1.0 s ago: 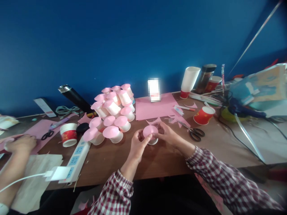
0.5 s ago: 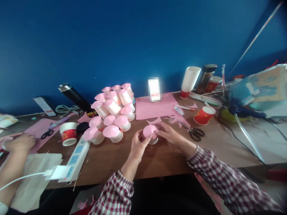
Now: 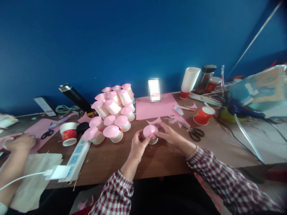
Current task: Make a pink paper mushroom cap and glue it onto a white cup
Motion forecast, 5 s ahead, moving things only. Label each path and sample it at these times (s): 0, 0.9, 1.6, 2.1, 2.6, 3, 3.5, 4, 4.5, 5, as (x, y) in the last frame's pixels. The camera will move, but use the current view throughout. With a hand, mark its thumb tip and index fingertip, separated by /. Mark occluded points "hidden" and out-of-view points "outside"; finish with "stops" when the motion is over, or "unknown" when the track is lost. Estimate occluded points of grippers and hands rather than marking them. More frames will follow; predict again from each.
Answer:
white cup with pink paper mushroom cap: (151, 134) (151, 134) (151, 134) (151, 135) (151, 134) (151, 134) (151, 135) (148, 134) (142, 119) (144, 121)
left hand: (152, 135)/(146, 130) (151, 136)/(146, 130) (151, 135)/(147, 130) (149, 135)/(146, 130) (149, 136)/(145, 131) (148, 135)/(145, 130) (152, 144)/(142, 130) (148, 141)/(141, 132) (145, 126)/(136, 119) (146, 130)/(139, 121)
right hand: (154, 132)/(153, 126) (153, 136)/(152, 125) (153, 134)/(152, 125) (152, 136)/(152, 126) (153, 135)/(152, 126) (156, 134)/(153, 127) (164, 129)/(162, 126) (162, 131)/(161, 126) (155, 131)/(156, 121) (148, 133)/(148, 122)

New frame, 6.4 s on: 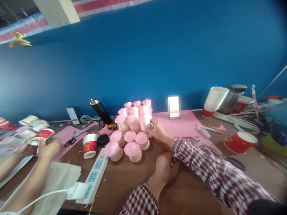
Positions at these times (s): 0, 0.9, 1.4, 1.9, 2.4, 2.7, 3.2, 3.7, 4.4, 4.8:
stack of white paper cups: (215, 100) (215, 100) (215, 100) (215, 100) (215, 100) (215, 100) (213, 100) (225, 94) (204, 100) (203, 100)
red paper cup: (208, 113) (208, 113) (208, 113) (208, 113) (208, 113) (208, 113) (208, 113) (206, 104) (198, 111) (197, 111)
left hand: (176, 161)/(176, 163) (178, 160)/(178, 161) (177, 158)/(178, 160) (177, 156)/(176, 157) (178, 157)/(177, 157) (184, 148)/(183, 147) (184, 151)/(185, 149) (183, 148)/(183, 145) stops
right hand: (146, 129)/(149, 121) (162, 138)/(163, 127) (207, 156)/(205, 148) (257, 148)/(272, 140) (242, 138)/(251, 127) (245, 132)/(261, 121) (216, 100)/(216, 88) (229, 99)/(236, 94) (206, 104)/(207, 90) (201, 104)/(205, 92)

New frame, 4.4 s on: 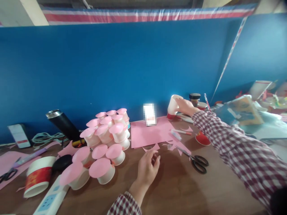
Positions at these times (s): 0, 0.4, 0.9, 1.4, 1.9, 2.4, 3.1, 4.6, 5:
stack of white paper cups: (174, 106) (173, 106) (180, 106) (162, 134) (155, 141) (158, 140) (183, 104) (177, 109) (177, 109)
red paper cup: (171, 116) (170, 117) (171, 115) (155, 153) (152, 157) (154, 158) (156, 155) (152, 152) (150, 152)
left hand: (157, 158)/(159, 153) (157, 157)/(158, 153) (156, 156)/(157, 152) (163, 161)/(147, 142) (159, 158)/(147, 142) (161, 161)/(149, 142) (161, 161)/(147, 143) (157, 159)/(141, 143) (160, 159)/(146, 144)
right hand: (174, 110)/(173, 98) (171, 110)/(173, 100) (181, 106)/(188, 101) (165, 140)/(171, 131) (160, 147)/(162, 121) (153, 158)/(156, 138) (174, 112)/(187, 102) (163, 157)/(157, 146) (159, 153)/(155, 145)

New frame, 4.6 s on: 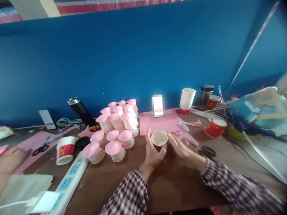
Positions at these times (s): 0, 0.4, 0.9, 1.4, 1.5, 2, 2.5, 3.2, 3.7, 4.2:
red paper cup: (159, 140) (159, 141) (159, 140) (155, 139) (152, 137) (156, 140) (160, 141) (160, 140) (161, 141) (157, 138)
glue stick: (184, 127) (184, 127) (184, 127) (184, 127) (184, 127) (184, 127) (185, 126) (177, 126) (172, 133) (174, 131)
left hand: (165, 144)/(150, 130) (168, 145)/(155, 131) (169, 145)/(153, 130) (164, 141)/(153, 131) (162, 139)/(151, 131) (166, 142)/(154, 133) (168, 145)/(158, 135) (168, 145)/(156, 131) (168, 145)/(160, 133) (164, 141)/(154, 133)
right hand: (171, 143)/(165, 134) (167, 140)/(163, 134) (168, 137)/(161, 131) (167, 140)/(162, 132) (166, 143)/(162, 136) (200, 149)/(196, 146) (186, 128)/(186, 127) (179, 127)/(175, 125) (173, 135)/(170, 133) (175, 133)/(172, 135)

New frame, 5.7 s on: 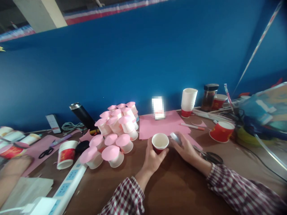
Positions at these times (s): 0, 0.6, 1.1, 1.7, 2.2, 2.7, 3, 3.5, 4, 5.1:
red paper cup: (160, 143) (157, 142) (158, 142) (159, 141) (161, 141) (162, 141) (164, 141) (163, 145) (167, 149) (166, 146)
glue stick: (175, 138) (176, 137) (174, 135) (177, 138) (176, 139) (175, 135) (174, 135) (175, 133) (186, 126) (195, 138)
left hand: (167, 149)/(158, 138) (164, 147)/(156, 137) (164, 148)/(156, 137) (164, 147)/(155, 136) (164, 147)/(156, 136) (161, 145)/(150, 134) (160, 144)/(156, 140) (159, 144)/(159, 148) (161, 145)/(157, 146) (150, 142)/(155, 141)
right hand: (172, 139)/(172, 136) (173, 139)/(174, 135) (174, 137)/(173, 134) (180, 134)/(173, 141) (180, 138)/(173, 137) (177, 134)/(176, 142) (174, 137)/(171, 136) (175, 134)/(173, 133) (184, 127)/(184, 125) unknown

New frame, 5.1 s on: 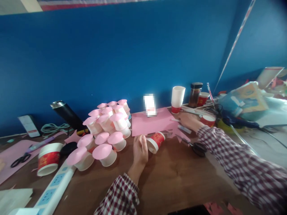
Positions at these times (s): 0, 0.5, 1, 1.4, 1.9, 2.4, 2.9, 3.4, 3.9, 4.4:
white marker with red cap: hidden (177, 117) (159, 138) (155, 141) (157, 143) (155, 142) (150, 142) (159, 157) (163, 158) (164, 149)
left hand: (143, 137)/(147, 136) (144, 137)/(148, 136) (155, 143)/(151, 135) (156, 142)/(158, 147) (158, 146)/(159, 146) (158, 144)/(161, 140) (143, 135)/(147, 134) (159, 145)/(164, 147) (164, 146)/(169, 153) (167, 148)/(173, 143)

